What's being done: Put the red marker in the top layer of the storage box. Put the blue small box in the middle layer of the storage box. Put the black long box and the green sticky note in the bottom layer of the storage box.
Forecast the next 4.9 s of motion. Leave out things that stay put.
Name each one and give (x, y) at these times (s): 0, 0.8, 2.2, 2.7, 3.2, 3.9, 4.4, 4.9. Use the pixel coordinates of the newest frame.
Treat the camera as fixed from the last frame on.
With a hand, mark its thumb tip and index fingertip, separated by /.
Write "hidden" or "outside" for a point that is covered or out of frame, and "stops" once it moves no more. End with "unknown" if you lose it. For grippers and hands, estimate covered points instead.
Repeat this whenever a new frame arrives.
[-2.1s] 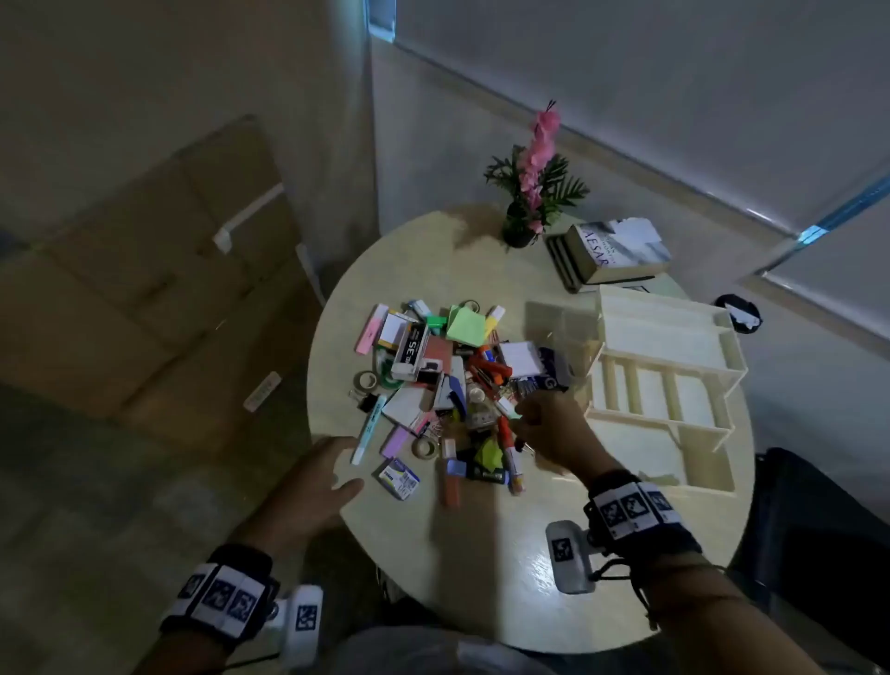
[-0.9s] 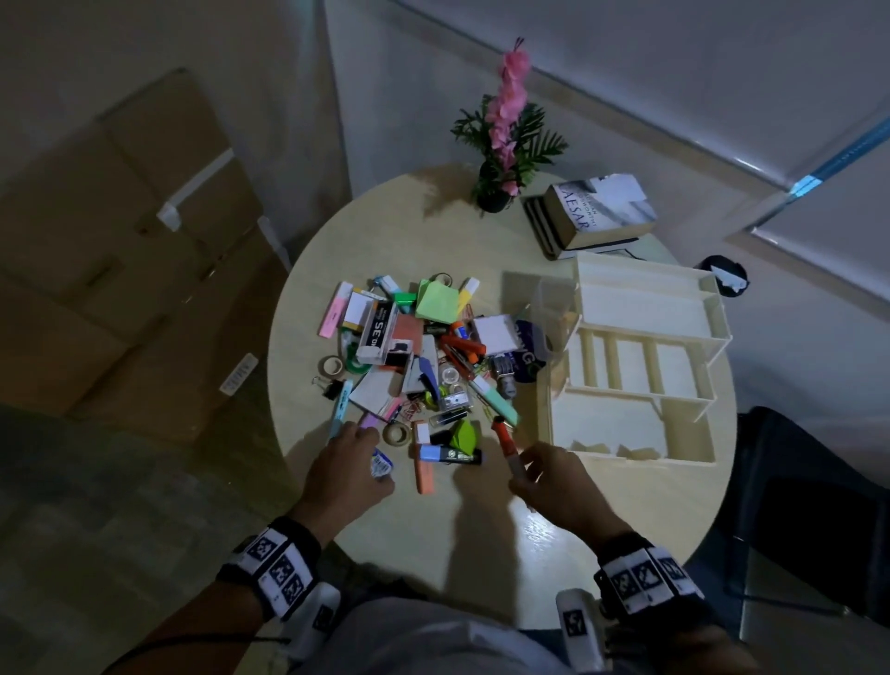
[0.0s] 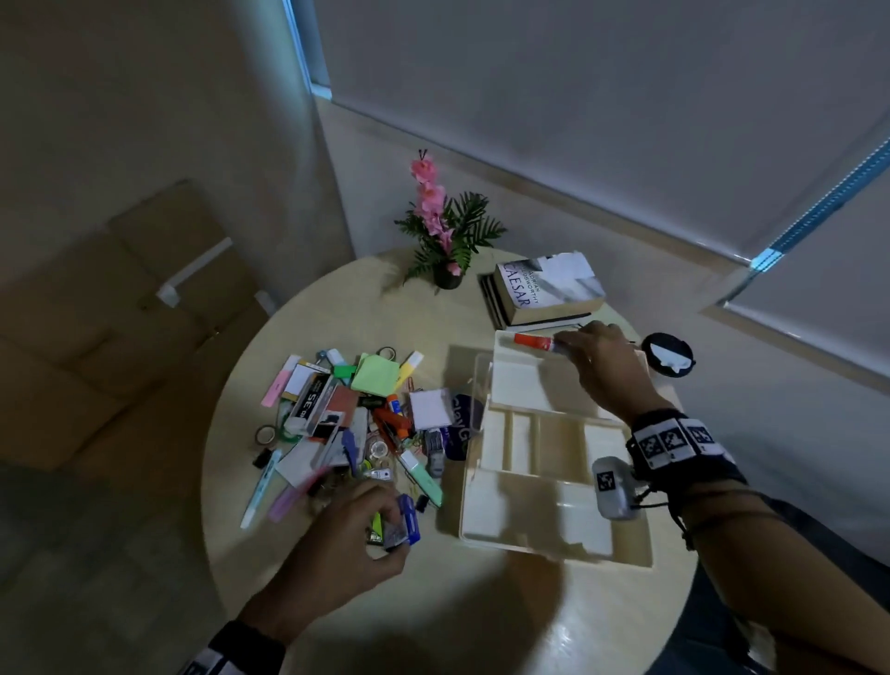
red marker: (545, 344) (588, 354) stops
small blue and white box: (402, 522) (535, 462) (556, 429) stops
long black and white box: (309, 401) (309, 401) (309, 401) (309, 401) (309, 401) (311, 399) (290, 406) (379, 485)
green sticky note pad: (375, 374) (375, 374) (375, 374) (375, 374) (375, 374) (370, 373) (365, 371) (407, 491)
left hand: (405, 552)/(391, 536) (534, 484)/(532, 473) (460, 491)/(469, 487) (376, 488)/(385, 482) (279, 457)/(275, 450) (310, 423)/(295, 412) (286, 434)/(272, 427) (372, 520)/(350, 512)
right hand: (567, 349)/(559, 343) (632, 372)/(625, 367) (566, 448)/(562, 431) (554, 451)/(546, 433) (398, 416)/(411, 408) (367, 394)/(376, 355) (348, 396)/(374, 353) (392, 509)/(426, 477)

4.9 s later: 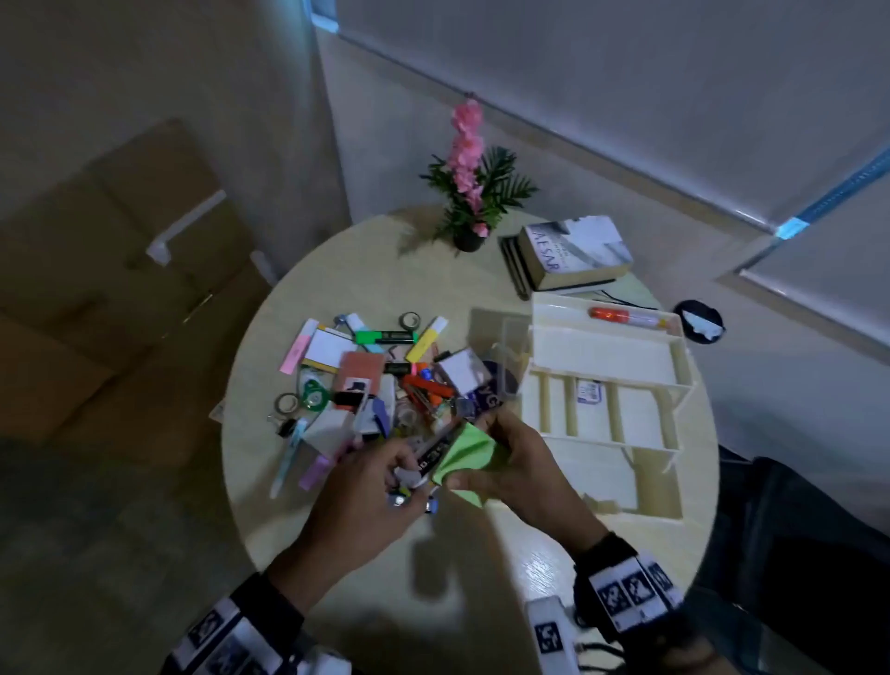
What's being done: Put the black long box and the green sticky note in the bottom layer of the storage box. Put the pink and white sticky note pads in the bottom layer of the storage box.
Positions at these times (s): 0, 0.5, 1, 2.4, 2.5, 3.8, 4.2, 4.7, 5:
long black and white box: (434, 454) (547, 465) (537, 456) (533, 457) (532, 457) (526, 454) stops
green sticky note pad: (466, 459) (630, 503) (615, 475) (596, 457) (594, 458) (611, 460) stops
pink sticky note pad: (359, 376) (359, 376) (359, 376) (359, 376) (359, 376) (357, 374) (359, 371) (377, 372) (385, 362)
left hand: (428, 489)/(407, 481) (548, 488)/(540, 475) (556, 485)/(522, 476) (516, 470)/(522, 470) (518, 470)/(522, 470) (304, 459)/(304, 459) (293, 364)/(286, 358) (322, 351)/(305, 347) (310, 348)/(305, 349)
right hand: (451, 477)/(479, 444) (656, 500)/(650, 498) (653, 493)/(637, 482) (622, 464)/(621, 469) (617, 466)/(618, 472) (332, 376)/(377, 365) (339, 382)/(386, 358) (385, 378)/(380, 376) (383, 369)/(382, 355)

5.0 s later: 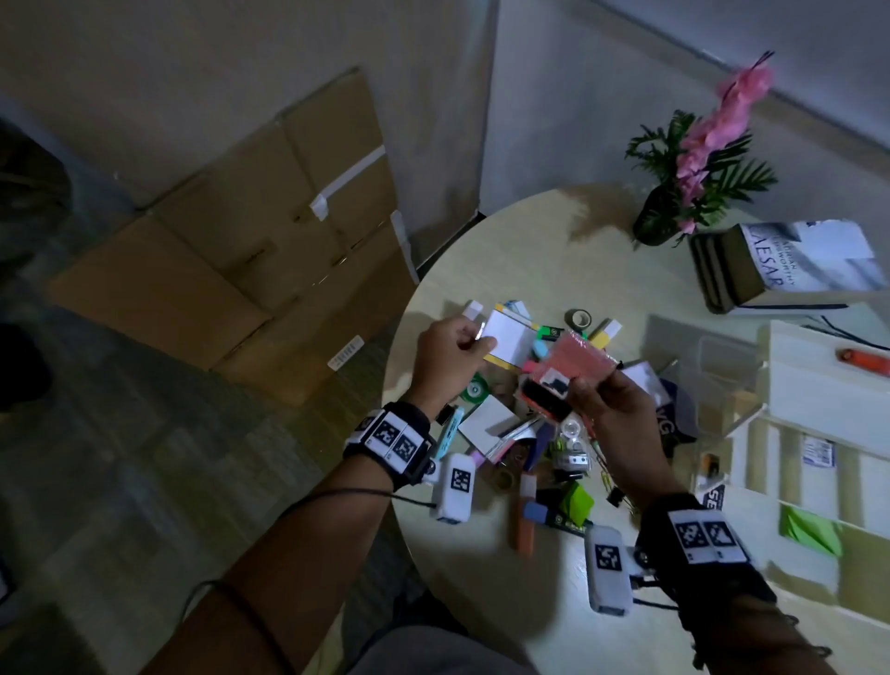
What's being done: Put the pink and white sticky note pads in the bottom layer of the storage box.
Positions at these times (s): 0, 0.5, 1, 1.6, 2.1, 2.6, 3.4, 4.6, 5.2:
pink sticky note pad: (569, 370) (595, 415) (634, 475) (624, 466) (718, 473) (858, 605) (871, 568) (886, 652) (864, 595)
white note pad with yellow edge: (508, 337) hidden hidden (584, 416) (682, 474) (810, 615) (832, 589) hidden hidden
off-white note pad: (488, 425) (498, 426) (506, 429) hidden hidden hidden hidden hidden hidden
lavender-white sticky note pad: (645, 381) (645, 381) (645, 381) (645, 381) (645, 381) (655, 388) (765, 496) outside (868, 556)
left hand: (491, 342)/(483, 341) (482, 431)/(516, 404) (473, 460)/(509, 409) (611, 461)/(559, 396) (674, 504)/(636, 466) (641, 391)/(634, 376) (743, 504)/(748, 493) (881, 560)/(865, 573) (767, 548)/(808, 526)
right hand: (575, 383)/(572, 365) (607, 422)/(596, 408) (646, 477)/(635, 470) (633, 474)/(610, 457) (699, 497)/(682, 475) (853, 633)/(833, 605) (886, 606)/(855, 578) outside/(885, 608) outside/(869, 566)

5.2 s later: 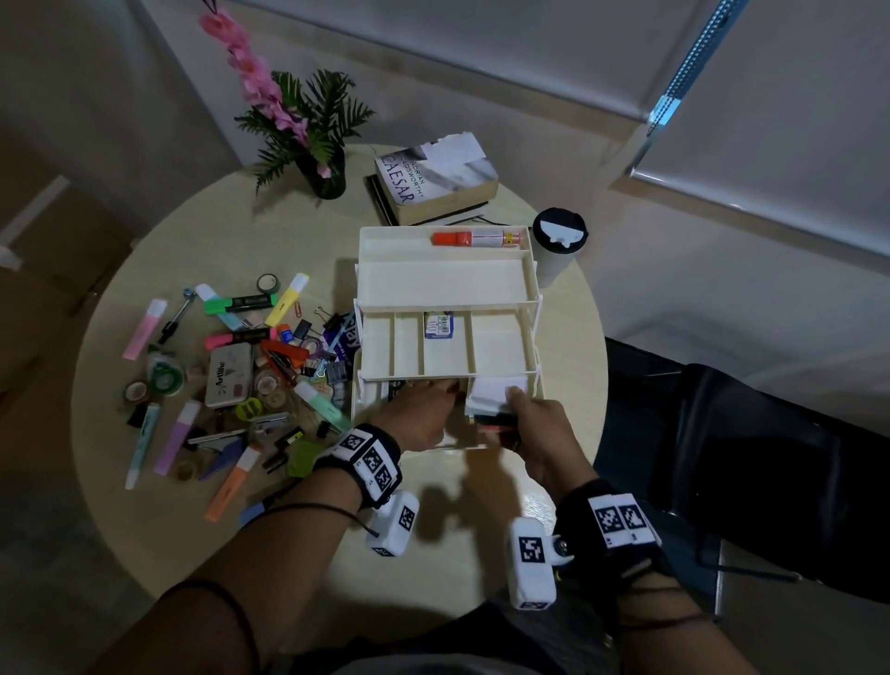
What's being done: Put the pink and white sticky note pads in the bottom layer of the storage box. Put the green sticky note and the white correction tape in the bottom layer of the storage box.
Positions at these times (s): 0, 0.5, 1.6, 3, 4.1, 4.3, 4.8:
pink sticky note pad: (495, 427) (483, 407) (505, 421) stops
small lime green sticky note: (303, 457) (303, 457) (303, 457) (303, 453) (347, 434) (377, 424) (471, 397)
white Artline case: (228, 374) (228, 374) (228, 374) (228, 374) (269, 388) (273, 389) (284, 381)
left hand: (429, 421)/(467, 391) (436, 418)/(466, 407) (496, 419)/(492, 404) (192, 461)/(199, 457) (219, 393)/(195, 370) (251, 387)/(225, 388) (284, 387)/(263, 385)
right hand: (513, 392)/(497, 403) (508, 377)/(491, 388) (540, 432)/(538, 424) (292, 457)/(311, 429) (353, 433)/(351, 436) (384, 425)/(397, 420) (482, 412)/(479, 409)

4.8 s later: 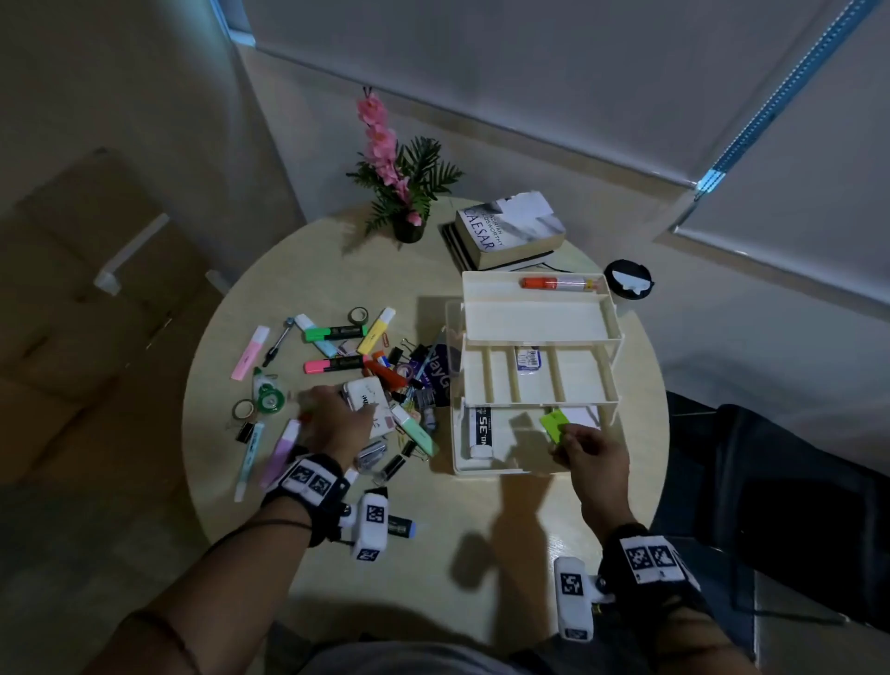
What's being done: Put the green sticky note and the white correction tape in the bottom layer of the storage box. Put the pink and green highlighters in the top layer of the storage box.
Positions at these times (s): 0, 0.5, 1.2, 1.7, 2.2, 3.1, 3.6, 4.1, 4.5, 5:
small lime green sticky note: (555, 425) (585, 412) stops
white Artline case: (370, 405) (472, 442) (532, 428) (535, 426) (528, 429) stops
purple-pink highlighter: (280, 452) (280, 452) (280, 452) (280, 452) (280, 452) (284, 441) (291, 449) (316, 385) (447, 308) (490, 306)
mint green highlighter: (413, 429) (413, 429) (413, 429) (413, 429) (413, 429) (405, 421) (401, 441) (423, 397) (562, 336) (566, 308)
left hand: (376, 411)/(353, 408) (463, 439)/(459, 437) (529, 432)/(522, 414) (531, 437)/(523, 406) (358, 476)/(374, 470) (284, 466)/(268, 457) (292, 470)/(268, 470) (309, 413)/(293, 419) (424, 322)/(425, 319) (474, 307)/(474, 308)
right hand: (568, 438)/(564, 436) (581, 423)/(578, 416) (562, 477)/(551, 473) (552, 488)/(538, 456) (442, 490)/(435, 484) (418, 449)/(405, 435) (413, 460)/(400, 437) (435, 430)/(434, 434) (597, 343)/(583, 338) (601, 304)/(593, 313)

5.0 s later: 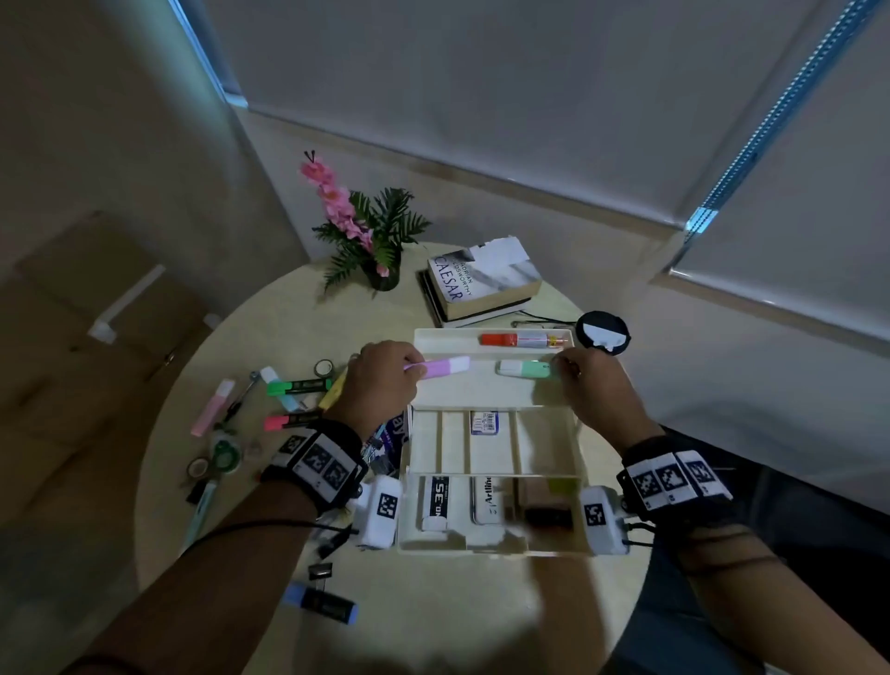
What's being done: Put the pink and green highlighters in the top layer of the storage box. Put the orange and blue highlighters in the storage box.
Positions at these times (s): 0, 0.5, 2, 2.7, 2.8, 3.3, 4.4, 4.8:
purple-pink highlighter: (439, 367) (472, 366) (458, 363) stops
orange highlighter: hidden hidden (272, 572) (263, 577) (263, 580) (359, 415) (455, 390) (462, 379)
blue and black highlighter: (321, 603) (321, 603) (323, 601) (343, 583) (352, 560) (474, 453) (538, 445) (535, 444)
left hand: (421, 369)/(422, 368) (460, 373)/(466, 359) (224, 633)/(237, 628) (236, 607)/(224, 609) (229, 618)/(224, 611) (319, 446)/(335, 440) (442, 395)/(436, 386) (451, 389)/(445, 381)
right hand: (562, 365)/(555, 374) (520, 376)/(524, 363) (323, 646)/(307, 596) (333, 621)/(345, 612) (343, 606)/(346, 597) (475, 485)/(460, 487) (554, 462)/(550, 469) (553, 462)/(547, 467)

